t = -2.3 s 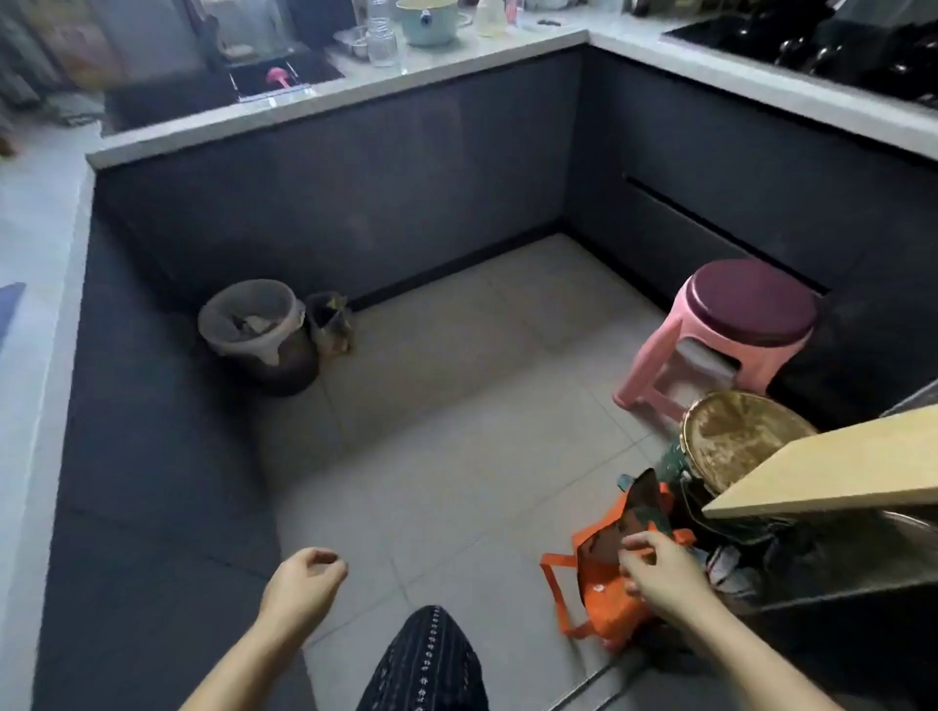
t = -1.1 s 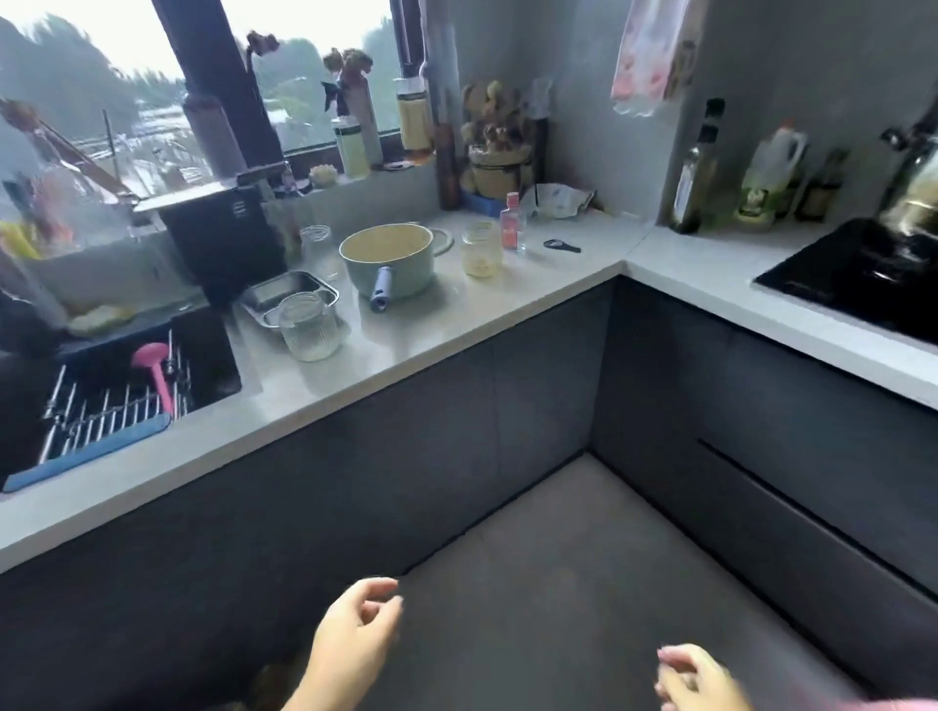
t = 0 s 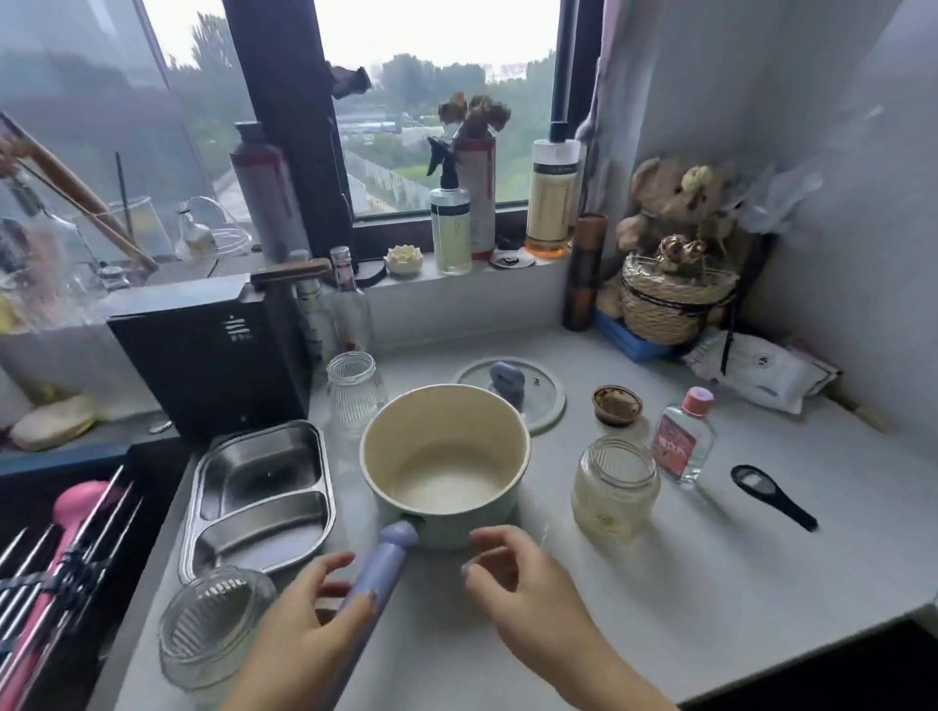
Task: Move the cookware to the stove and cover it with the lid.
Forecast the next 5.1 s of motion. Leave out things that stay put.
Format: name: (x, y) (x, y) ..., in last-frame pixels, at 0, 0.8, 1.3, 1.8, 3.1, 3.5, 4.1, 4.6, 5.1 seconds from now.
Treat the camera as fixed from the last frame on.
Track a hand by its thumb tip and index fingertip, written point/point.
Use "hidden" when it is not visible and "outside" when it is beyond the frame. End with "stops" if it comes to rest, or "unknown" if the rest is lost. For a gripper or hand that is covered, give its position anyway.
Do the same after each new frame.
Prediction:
mint saucepan with purple handle: (444, 463) (444, 463) (444, 463) (444, 463) (443, 476) (863, 620) hidden hidden hidden
glass lid with purple knob: (510, 393) (502, 389) (514, 353) (461, 414) (424, 439) outside hidden hidden hidden
left hand: (386, 586)/(367, 557) (407, 523)/(376, 502) (410, 530)/(387, 513) (406, 532)/(390, 508) (465, 577)/(462, 580) outside unknown
right hand: (461, 566)/(462, 542) (508, 373)/(513, 363) (516, 342)/(520, 347) (446, 386)/(450, 386) (442, 621)/(449, 645) outside unknown

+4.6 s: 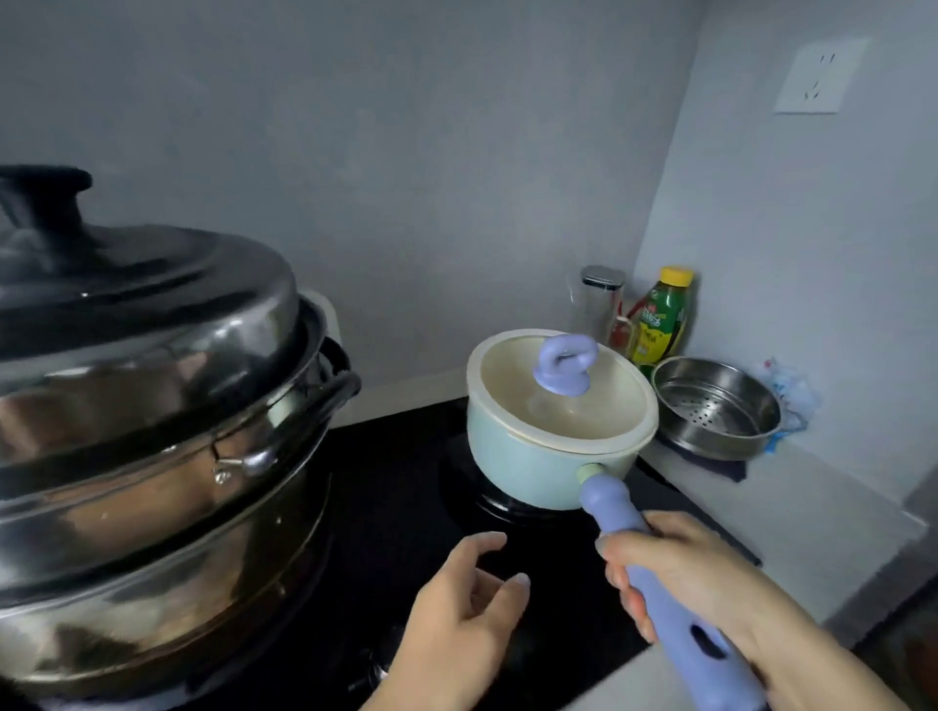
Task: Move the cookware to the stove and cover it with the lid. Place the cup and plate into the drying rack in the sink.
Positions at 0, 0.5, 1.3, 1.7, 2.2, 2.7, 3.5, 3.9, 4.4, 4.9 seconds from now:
mint saucepan with purple handle: (558, 430) (554, 385) (621, 401) hidden hidden hidden hidden hidden hidden hidden
glass lid with purple knob: (563, 387) (557, 352) (616, 376) hidden hidden hidden hidden hidden hidden hidden
left hand: (526, 575)/(517, 538) (512, 526)/(504, 493) (401, 676)/(389, 638) unknown
right hand: (595, 551)/(622, 568) (586, 481)/(610, 489) (621, 569)/(524, 480) unknown

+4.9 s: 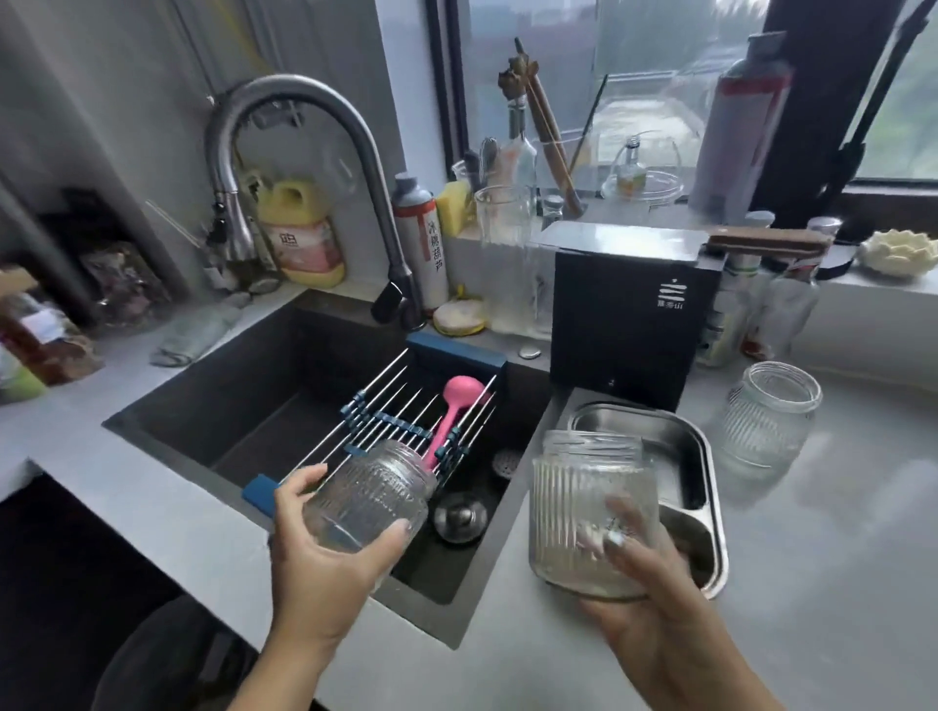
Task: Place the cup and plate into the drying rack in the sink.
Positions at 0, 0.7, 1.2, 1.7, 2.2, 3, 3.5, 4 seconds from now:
yellowish ribbed glass jar: (592, 513) (416, 374) (418, 359) (412, 364) stops
clear ribbed glass jar: (368, 501) (342, 425) (366, 415) (372, 412) (383, 405) (375, 416) stops
left hand: (415, 531)/(344, 465) (358, 431)/(327, 383) (386, 416)/(359, 367) (397, 421)/(368, 365) (406, 417)/(370, 364) (567, 489)/(548, 461) (721, 499)/(672, 418) (812, 445)/(724, 393)
right hand: (579, 589)/(588, 499) (395, 402)/(441, 361) (401, 372)/(433, 324) (398, 384)/(418, 335) (418, 387)/(436, 337) (686, 531)/(722, 519) (849, 576)/(889, 550) outside

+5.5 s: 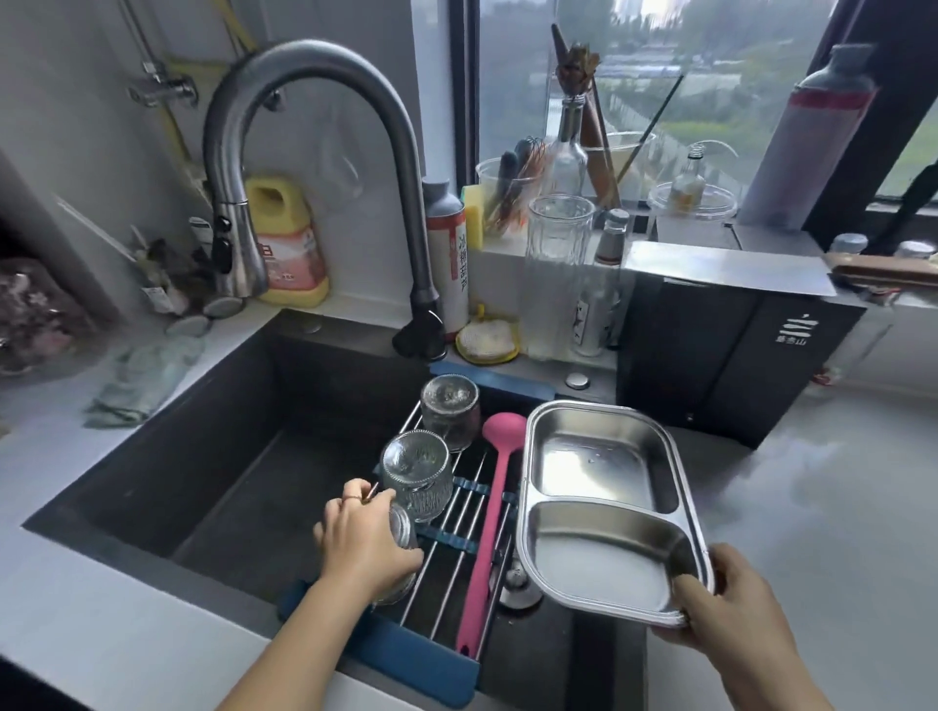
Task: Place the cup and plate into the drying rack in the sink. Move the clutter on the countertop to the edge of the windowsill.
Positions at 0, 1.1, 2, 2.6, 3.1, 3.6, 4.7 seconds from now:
steel two-compartment tray: (608, 510) (415, 457) (415, 430) (434, 423) stops
left hand: (422, 541)/(391, 483) (342, 469)/(466, 485) (453, 479)/(408, 425) (481, 470)/(424, 406) (488, 477)/(422, 404) (654, 566)/(623, 510) outside
right hand: (676, 588)/(666, 573) (455, 523)/(458, 527) (535, 536)/(542, 507) (611, 566)/(619, 540) (617, 573)/(624, 544) (727, 604)/(729, 572) outside

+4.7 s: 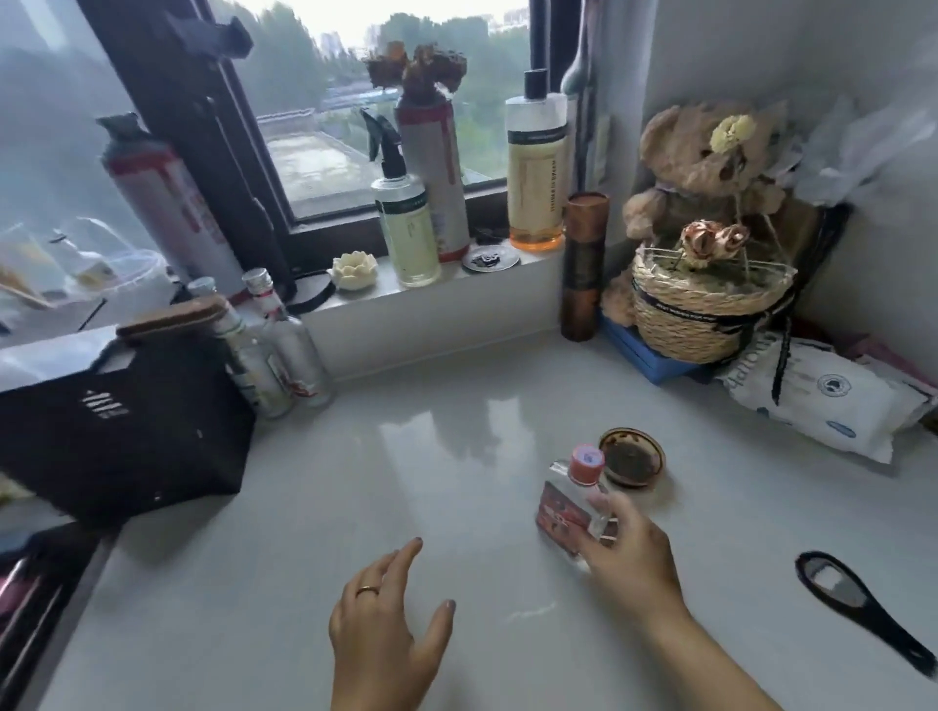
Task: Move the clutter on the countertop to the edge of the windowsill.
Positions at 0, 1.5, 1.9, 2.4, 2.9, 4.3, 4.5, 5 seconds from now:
small bottle with pink cap and label: (573, 503) (346, 364) (346, 364) (346, 364) (346, 364) (363, 358) (362, 355) (344, 353)
small round brown dish: (630, 457) (630, 457) (634, 458) (302, 427) outside (38, 312) stops
black bottle opener: (862, 608) (851, 596) (845, 590) (406, 452) (73, 302) (142, 305) (142, 305) hidden
left hand: (451, 594)/(417, 529) (623, 488)/(583, 421) (666, 478)/(611, 419) (349, 446)/(283, 393) (21, 321)/outside (301, 488)/(290, 447) (298, 478)/(285, 444) (336, 552)/(321, 507)
right hand: (555, 525)/(576, 507) (845, 659)/(866, 617) (846, 626)/(859, 616) (435, 461)/(438, 465) (116, 297)/(114, 298) (377, 369)/(385, 371) (377, 369)/(386, 365) (426, 575)/(438, 536)

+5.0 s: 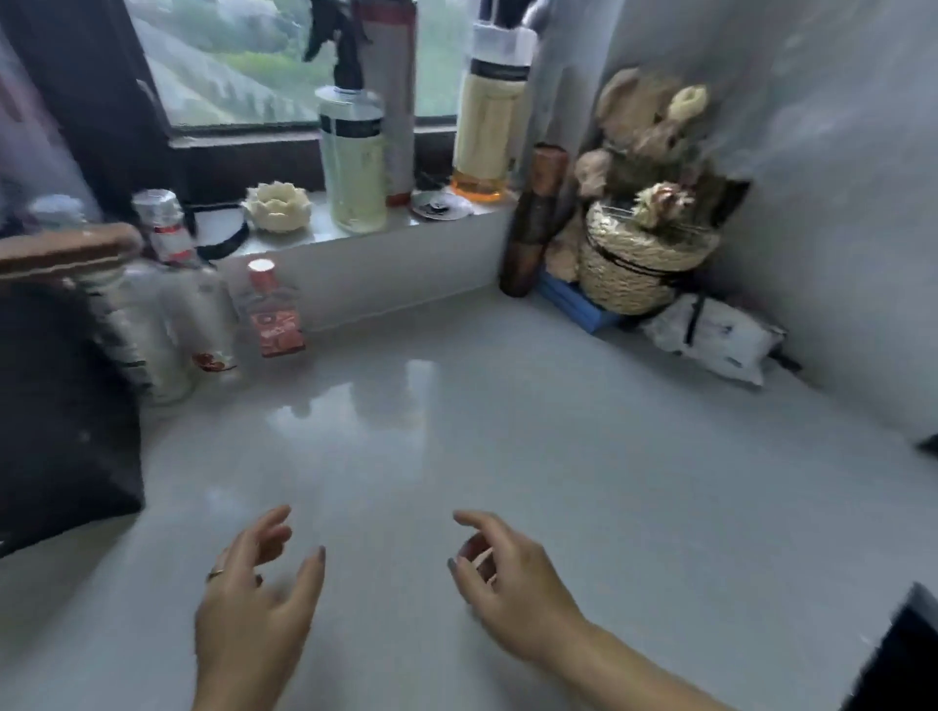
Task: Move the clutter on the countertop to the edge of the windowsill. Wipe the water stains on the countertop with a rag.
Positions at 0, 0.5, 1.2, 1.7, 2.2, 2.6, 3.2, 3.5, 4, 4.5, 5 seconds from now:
pale green rag: hidden hidden hidden hidden hidden hidden hidden hidden outside (932, 672) (838, 440)
left hand: (332, 551)/(304, 503) (562, 667)/(544, 599) unknown
right hand: (448, 550)/(446, 507) (667, 652)/(653, 601) unknown

